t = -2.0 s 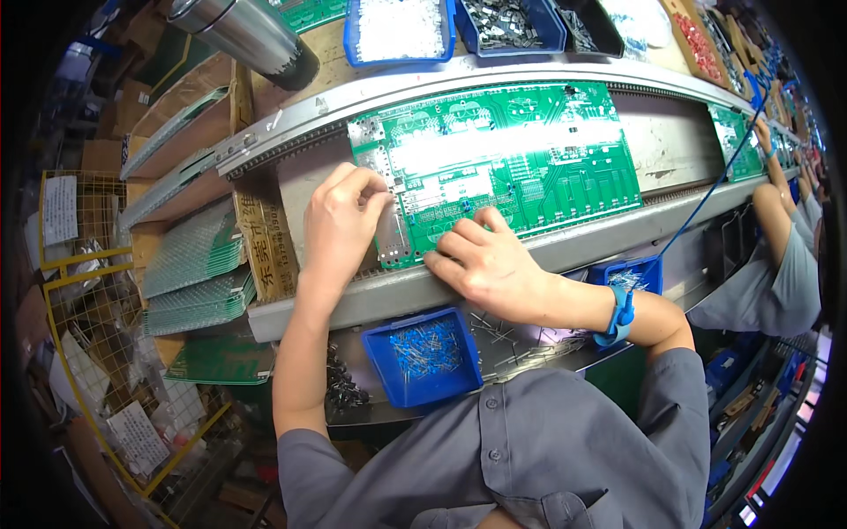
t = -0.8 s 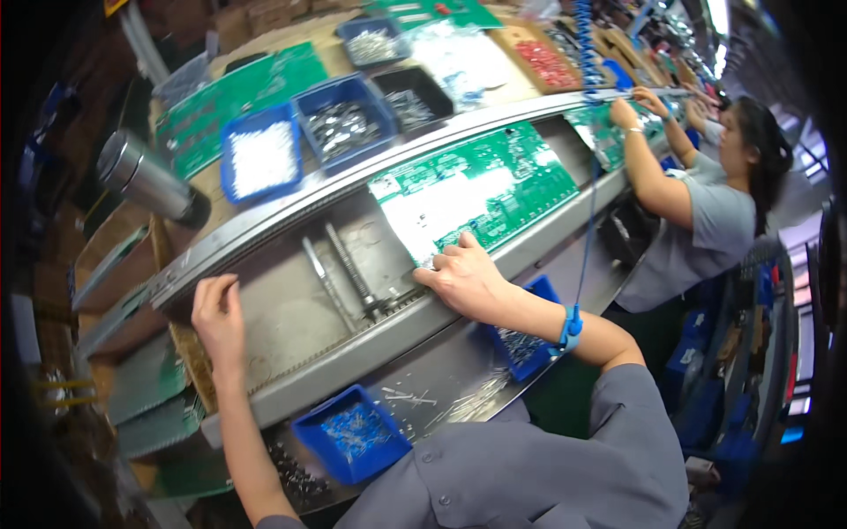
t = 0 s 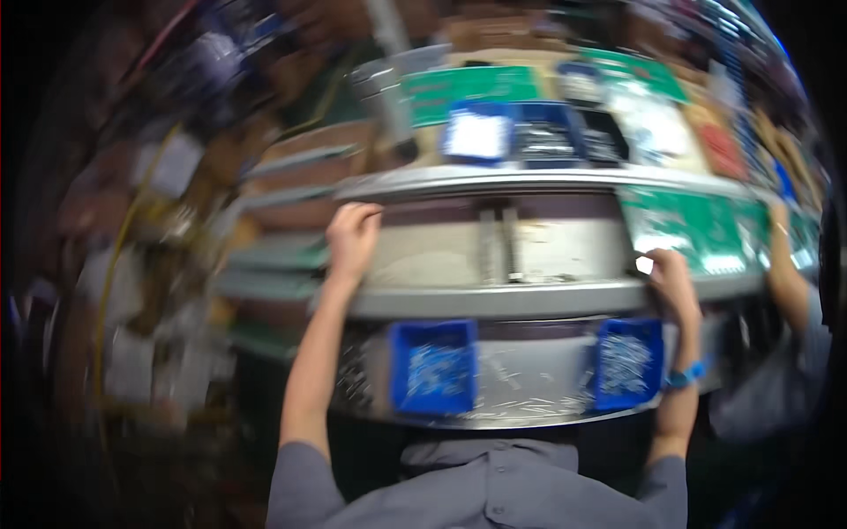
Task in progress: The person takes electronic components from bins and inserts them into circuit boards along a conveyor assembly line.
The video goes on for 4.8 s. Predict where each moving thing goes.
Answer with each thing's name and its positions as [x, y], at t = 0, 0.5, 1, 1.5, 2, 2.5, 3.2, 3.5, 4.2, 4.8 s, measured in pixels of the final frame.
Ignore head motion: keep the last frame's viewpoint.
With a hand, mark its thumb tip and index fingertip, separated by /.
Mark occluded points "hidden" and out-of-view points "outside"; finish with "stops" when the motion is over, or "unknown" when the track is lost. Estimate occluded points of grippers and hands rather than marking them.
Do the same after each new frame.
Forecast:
green circuit board: [688, 231] [672, 222] stops
green circuit board: [271, 332] [271, 332] [286, 342] [279, 334] [252, 335] [310, 184] [495, 239] [497, 237] [518, 239] [518, 239]
bunch of thin silver jumper wires: hidden hidden hidden hidden hidden hidden hidden hidden [544, 404] [533, 357]
left hand: [371, 218]/[371, 213] [268, 323]/[267, 319] [287, 351]/[284, 346] [290, 327]/[285, 312] [213, 359]/[225, 340] [207, 247]/[219, 235] [385, 255]/[395, 241] [391, 255]/[396, 252] [406, 246]/[398, 234] [409, 245]/[405, 232]
right hand: [644, 264]/[640, 256] [659, 248]/[651, 242] [656, 252]/[648, 245] [661, 255]/[653, 248] [658, 254]/[651, 245] [548, 215]/[539, 187] [581, 218]/[576, 212] [582, 220]/[579, 211] [562, 395]/[567, 389] [539, 374]/[547, 362]

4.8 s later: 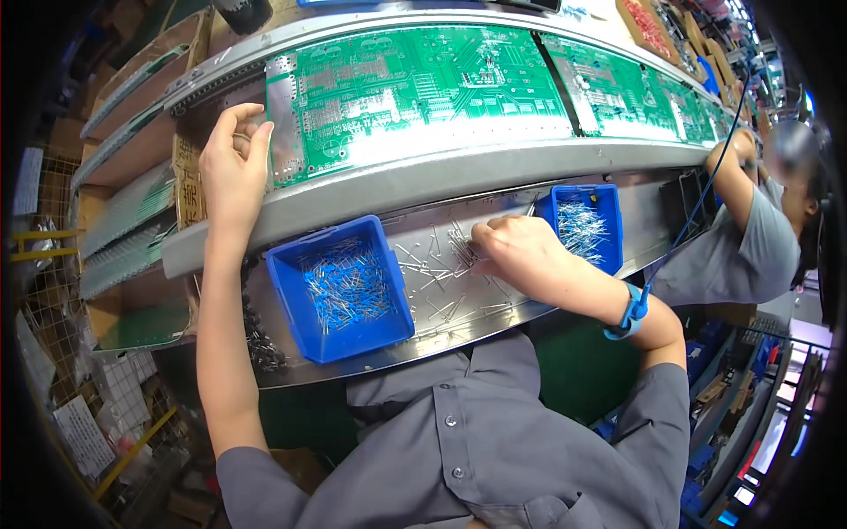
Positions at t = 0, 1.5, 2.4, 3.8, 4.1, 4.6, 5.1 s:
bunch of thin silver jumper wires: [466, 245] [349, 85] [327, 63] [322, 73] [320, 77] [314, 63] [330, 63]
bunch of thin silver jumper wires: hidden [465, 270] [486, 258] [301, 114] [292, 115] [286, 113] [283, 113]
left hand: [268, 126]/[260, 112] [444, 283]/[440, 280] [468, 273]/[467, 268] [294, 125]/[299, 112] [283, 125]/[289, 112] [278, 123]/[282, 113] [274, 124]/[278, 113]
right hand: [479, 265]/[487, 247] [352, 93]/[351, 91] [337, 63]/[326, 60] [335, 75]/[327, 70] [331, 75]/[324, 77] [327, 61]/[320, 62] [349, 71]/[334, 60]

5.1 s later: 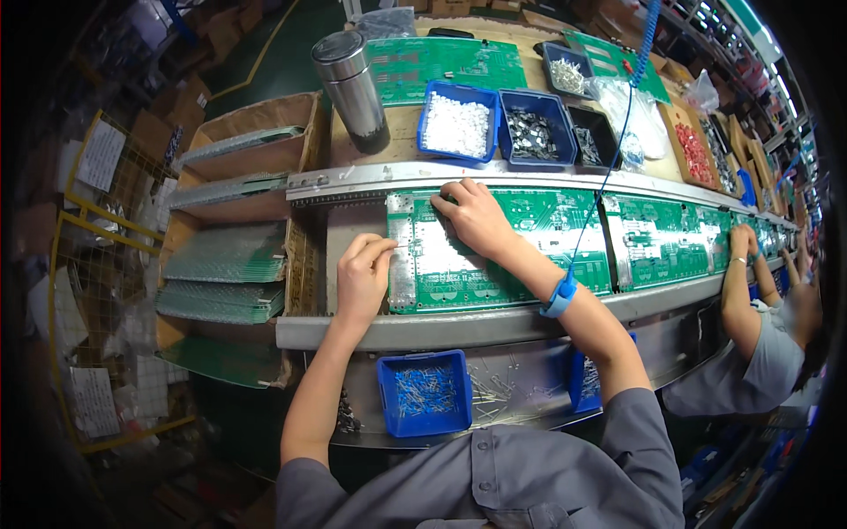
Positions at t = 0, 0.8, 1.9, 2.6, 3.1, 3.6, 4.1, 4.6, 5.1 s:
bunch of thin silver jumper wires: [434, 202] [465, 244] [429, 233] [434, 230] hidden hidden hidden hidden hidden
bunch of thin silver jumper wires: [396, 245] [424, 225] [438, 252] [427, 254] [429, 228] [421, 233] hidden hidden hidden
pinch of thin silver jumper wires: hidden hidden hidden hidden [493, 391] [494, 391] [499, 377] [522, 350] [443, 267]
left hand: [387, 251]/[393, 244] [416, 227]/[420, 222] [444, 271]/[434, 267] [419, 259]/[421, 253] [422, 234]/[425, 230] [414, 240]/[420, 232] [466, 339]/[471, 329] [496, 396]/[494, 391] [497, 405]/[495, 403]
right hand: [448, 213]/[437, 201] [474, 256]/[477, 249] [439, 235]/[439, 233] [448, 244]/[440, 232] [498, 373]/[494, 366] [504, 403]/[506, 397] [514, 393]/[508, 385] [527, 359]/[525, 352] [449, 269]/[447, 265]

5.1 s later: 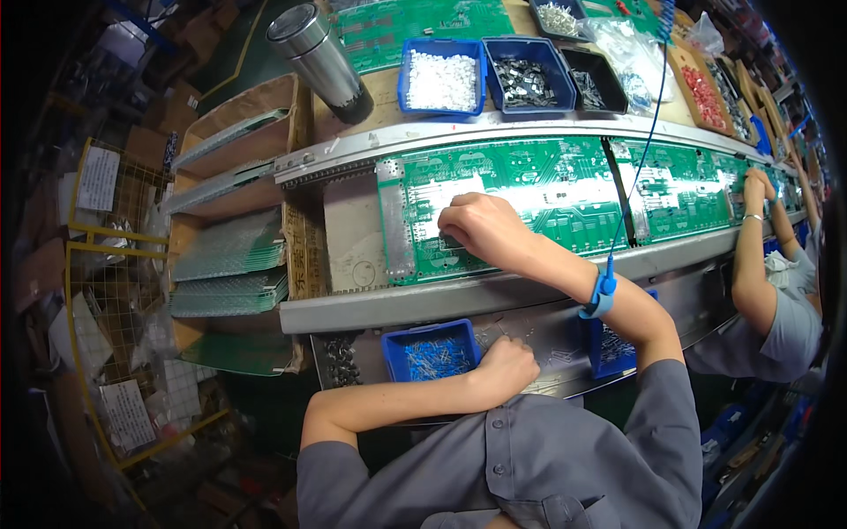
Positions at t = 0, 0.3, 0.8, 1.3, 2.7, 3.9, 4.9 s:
pinch of thin silver jumper wires: [441, 231] [427, 223] [436, 226] [459, 243] [439, 233] [444, 230] hidden
pinch of thin silver jumper wires: [533, 354] [542, 345] [463, 250] [428, 236] [451, 242] [458, 235] [400, 239]
left hand: [514, 373]/[511, 370] [526, 362]/[527, 357] [459, 269]/[460, 266] [424, 240]/[424, 236] [457, 265]/[458, 257] [460, 256]/[460, 252] [392, 244]/[391, 241]
right hand: [449, 232]/[447, 229] [441, 228]/[441, 228] [454, 234]/[443, 225] [469, 250]/[467, 243] [453, 236]/[447, 230] [468, 238]/[448, 227] [625, 326]/[628, 310]

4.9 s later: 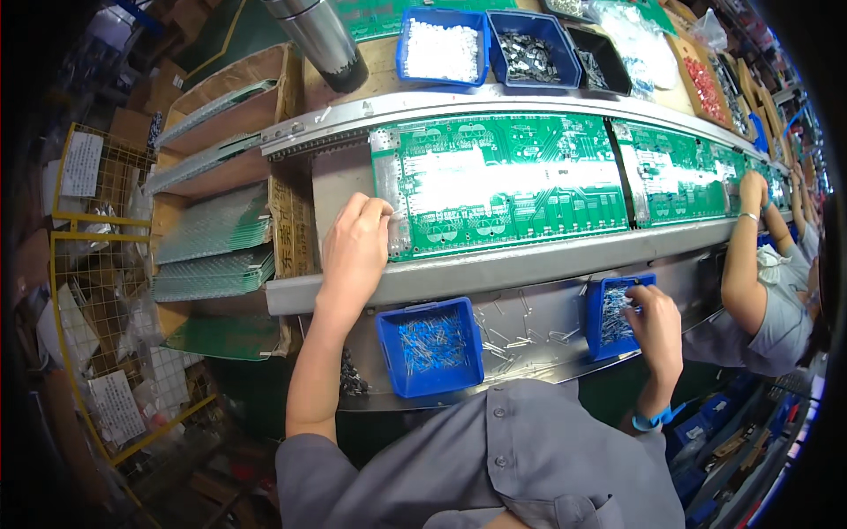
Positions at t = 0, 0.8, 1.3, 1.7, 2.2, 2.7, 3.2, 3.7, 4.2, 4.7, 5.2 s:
bunch of small blue resistors: [625, 302] [619, 311] [629, 307] [635, 307] [644, 284] [489, 192] [494, 182] [516, 179] [512, 129] [498, 136] [499, 138]
left hand: [385, 218]/[385, 215] [394, 236]/[394, 219] [392, 249]/[399, 235] [376, 237]/[379, 215] [380, 234]/[383, 212] [385, 231]/[390, 211] [455, 184]/[456, 172] [477, 183]/[478, 180] [467, 179]/[473, 173] [414, 131]/[416, 118] [395, 132]/[399, 126]
right hand: [623, 308]/[627, 292] [623, 315]/[625, 308] [631, 310]/[633, 305] [638, 313]/[640, 305] [652, 291]/[654, 287] [492, 191]/[492, 189] [503, 185]/[495, 178] [534, 186]/[529, 185] [517, 137]/[509, 126] [503, 137]/[499, 131] [504, 140]/[499, 133]

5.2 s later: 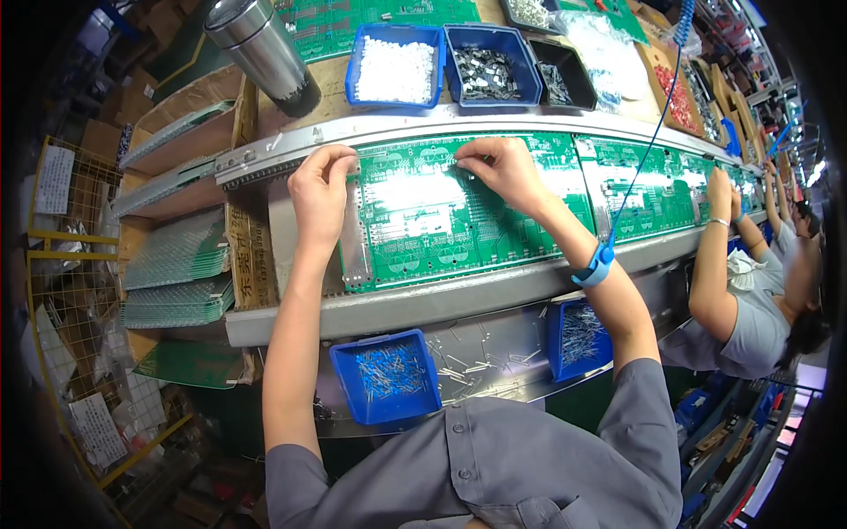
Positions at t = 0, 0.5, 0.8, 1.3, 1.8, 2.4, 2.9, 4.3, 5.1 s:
bunch of small blue resistors: [457, 160] [453, 161] [455, 161] [481, 170] [485, 176] [481, 182] [455, 147] [415, 162] [439, 196]
left hand: [348, 158]/[352, 150] [349, 164]/[351, 156] [354, 169]/[356, 161] [356, 170]/[359, 166] [357, 168]/[358, 166] [363, 170]/[364, 164] [406, 205]/[402, 193] [376, 164]/[378, 150] [395, 158]/[395, 153]
right hand: [462, 162]/[457, 155] [460, 161]/[457, 156] [461, 164]/[458, 159] [486, 173]/[483, 162] [488, 179]/[491, 176] [488, 183]/[489, 177] [461, 158]/[451, 143] [422, 164]/[416, 158] [447, 196]/[445, 194]

